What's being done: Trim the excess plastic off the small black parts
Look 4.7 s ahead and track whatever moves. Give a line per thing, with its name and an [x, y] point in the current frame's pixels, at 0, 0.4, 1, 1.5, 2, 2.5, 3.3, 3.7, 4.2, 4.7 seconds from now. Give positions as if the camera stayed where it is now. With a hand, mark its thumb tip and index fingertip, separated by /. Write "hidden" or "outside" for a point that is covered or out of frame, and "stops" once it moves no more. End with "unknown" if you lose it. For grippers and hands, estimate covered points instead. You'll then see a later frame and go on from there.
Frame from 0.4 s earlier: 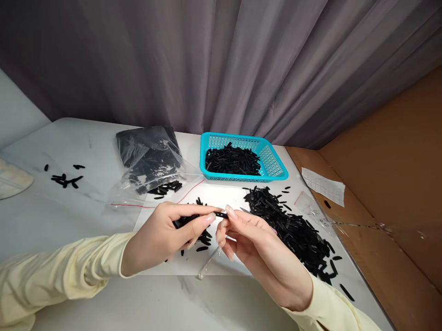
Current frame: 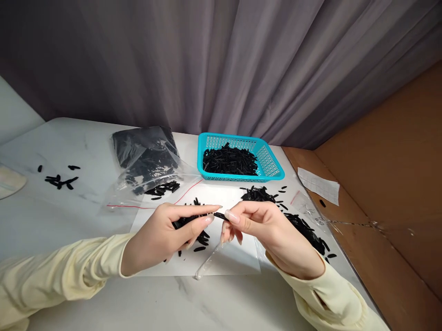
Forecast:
handful of small black plastic parts: [183, 222] [182, 222] [189, 226] [188, 235] [186, 229] [189, 231] [188, 231] [186, 236] [186, 238] [184, 241]
left hand: [209, 217]/[216, 208] [208, 218]/[214, 210] [209, 199]/[214, 222] [212, 205]/[199, 239] [210, 206]/[203, 233] [211, 204]/[205, 231] [209, 204]/[201, 228] [208, 206]/[204, 228] [205, 207]/[202, 231] [204, 209]/[201, 236]
right hand: [229, 210]/[228, 232] [263, 218]/[270, 234] [221, 218]/[210, 219] [203, 227]/[199, 235] [209, 212]/[215, 215] [209, 212]/[219, 204] [218, 209]/[216, 222] [219, 209]/[216, 223] [219, 211]/[215, 226] [216, 213]/[216, 228]

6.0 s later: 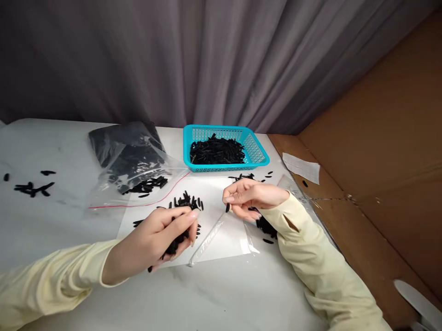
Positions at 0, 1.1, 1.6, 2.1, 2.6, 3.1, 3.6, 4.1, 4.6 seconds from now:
handful of small black plastic parts: [175, 242] hidden hidden hidden hidden hidden hidden [197, 231] [199, 232]
small black plastic part: [228, 207] [243, 210] [244, 211] [245, 216] [246, 219] [248, 224] [257, 227] [358, 187] [358, 187]
left hand: [199, 211]/[188, 240] [219, 239]/[237, 226] [217, 238]/[238, 225] [216, 245]/[236, 229] [215, 249]/[238, 235] [213, 256]/[241, 242] [213, 256]/[245, 239] [219, 200]/[224, 185] [219, 202]/[222, 196]
right hand: [225, 200]/[234, 208] [246, 201]/[253, 215] [249, 199]/[253, 213] [246, 204]/[253, 218] [246, 209]/[257, 223] [250, 213]/[261, 229] [269, 241]/[266, 246] [269, 228]/[252, 201] [217, 229]/[208, 226]

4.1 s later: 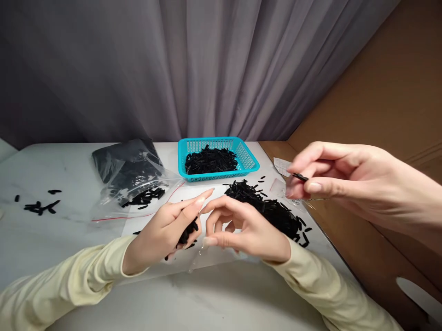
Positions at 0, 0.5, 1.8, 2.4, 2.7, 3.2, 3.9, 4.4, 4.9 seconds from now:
handful of small black plastic parts: [186, 233] [190, 235] hidden hidden [188, 220] [172, 227] [166, 226] [164, 232] [161, 233]
small black plastic part: hidden hidden hidden hidden [216, 217] [197, 214] [193, 214] [193, 215] [191, 217]
left hand: [203, 202]/[211, 190] [206, 205]/[212, 201] [223, 226]/[256, 199] [279, 216]/[325, 194] [211, 216]/[229, 201] [186, 220]/[202, 208] [184, 216]/[199, 210] [181, 223]/[198, 214] [181, 224]/[198, 214]
right hand: [237, 220]/[226, 200] [204, 230]/[198, 229] unknown

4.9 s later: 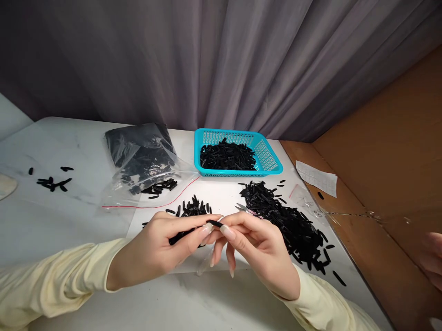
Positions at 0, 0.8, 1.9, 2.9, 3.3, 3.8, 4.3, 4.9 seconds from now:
handful of small black plastic parts: [180, 237] hidden [183, 209] [185, 216] [176, 197] [179, 219] [178, 215] [180, 220]
small black plastic part: hidden hidden hidden [205, 207] [214, 197] [210, 205] [212, 208] [211, 215]
left hand: [203, 230]/[221, 219] [202, 232]/[224, 210] [200, 192]/[213, 197] [207, 201]/[209, 212] [194, 185]/[201, 188] [206, 198]/[197, 218] [203, 203]/[203, 217] [203, 215]/[198, 233]
right hand: [226, 228]/[217, 234] [224, 228]/[213, 225] [238, 158]/[232, 153] [209, 206]/[212, 205] [219, 201]/[218, 195] [218, 207]/[216, 204] [220, 214]/[217, 206] [217, 220]/[211, 209]

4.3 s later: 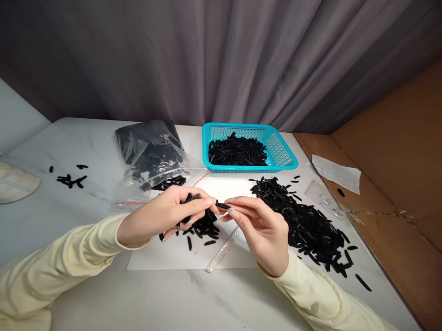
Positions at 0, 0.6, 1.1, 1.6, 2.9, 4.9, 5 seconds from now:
handful of small black plastic parts: [188, 213] [190, 218] [192, 230] [193, 235] [227, 256] hidden hidden
small black plastic part: [222, 206] [221, 214] [219, 220] [219, 223] [274, 248] [300, 251] [301, 249]
left hand: [213, 201]/[213, 215] [213, 214]/[209, 233] [216, 227]/[210, 246] [218, 234]/[215, 251] [232, 256]/[257, 247] unknown
right hand: [231, 212]/[228, 204] [228, 219]/[222, 208] [227, 220]/[213, 215] [224, 222]/[213, 219] [271, 257]/[257, 235] [305, 253]/[300, 252] [306, 254]/[302, 248]

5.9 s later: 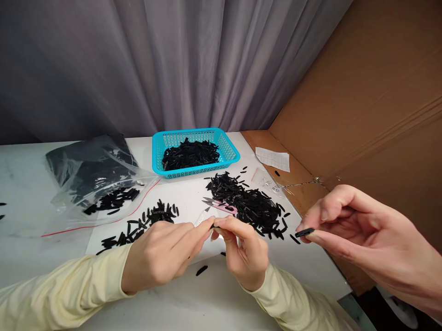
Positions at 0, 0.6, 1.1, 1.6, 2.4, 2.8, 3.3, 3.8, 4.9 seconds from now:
handful of small black plastic parts: hidden hidden hidden hidden hidden hidden [174, 234] [170, 225] [136, 239]
small black plastic part: [215, 226] [216, 225] [216, 226] [215, 227] [213, 231] [219, 209] [211, 227] [258, 175] [258, 175]
left hand: [201, 235]/[216, 221] [202, 234]/[213, 221] [201, 236]/[210, 221] [193, 248]/[215, 224] [191, 254]/[217, 227] [189, 223]/[201, 216] [200, 227]/[209, 231] [196, 218]/[201, 230] [161, 222]/[146, 235]
right hand: [223, 228]/[216, 224] [223, 228]/[217, 220] [224, 227]/[218, 218] [253, 199]/[250, 201] [222, 207]/[217, 204] [225, 212]/[219, 208] [213, 225]/[207, 225] [222, 214]/[222, 217] [202, 270]/[197, 268]

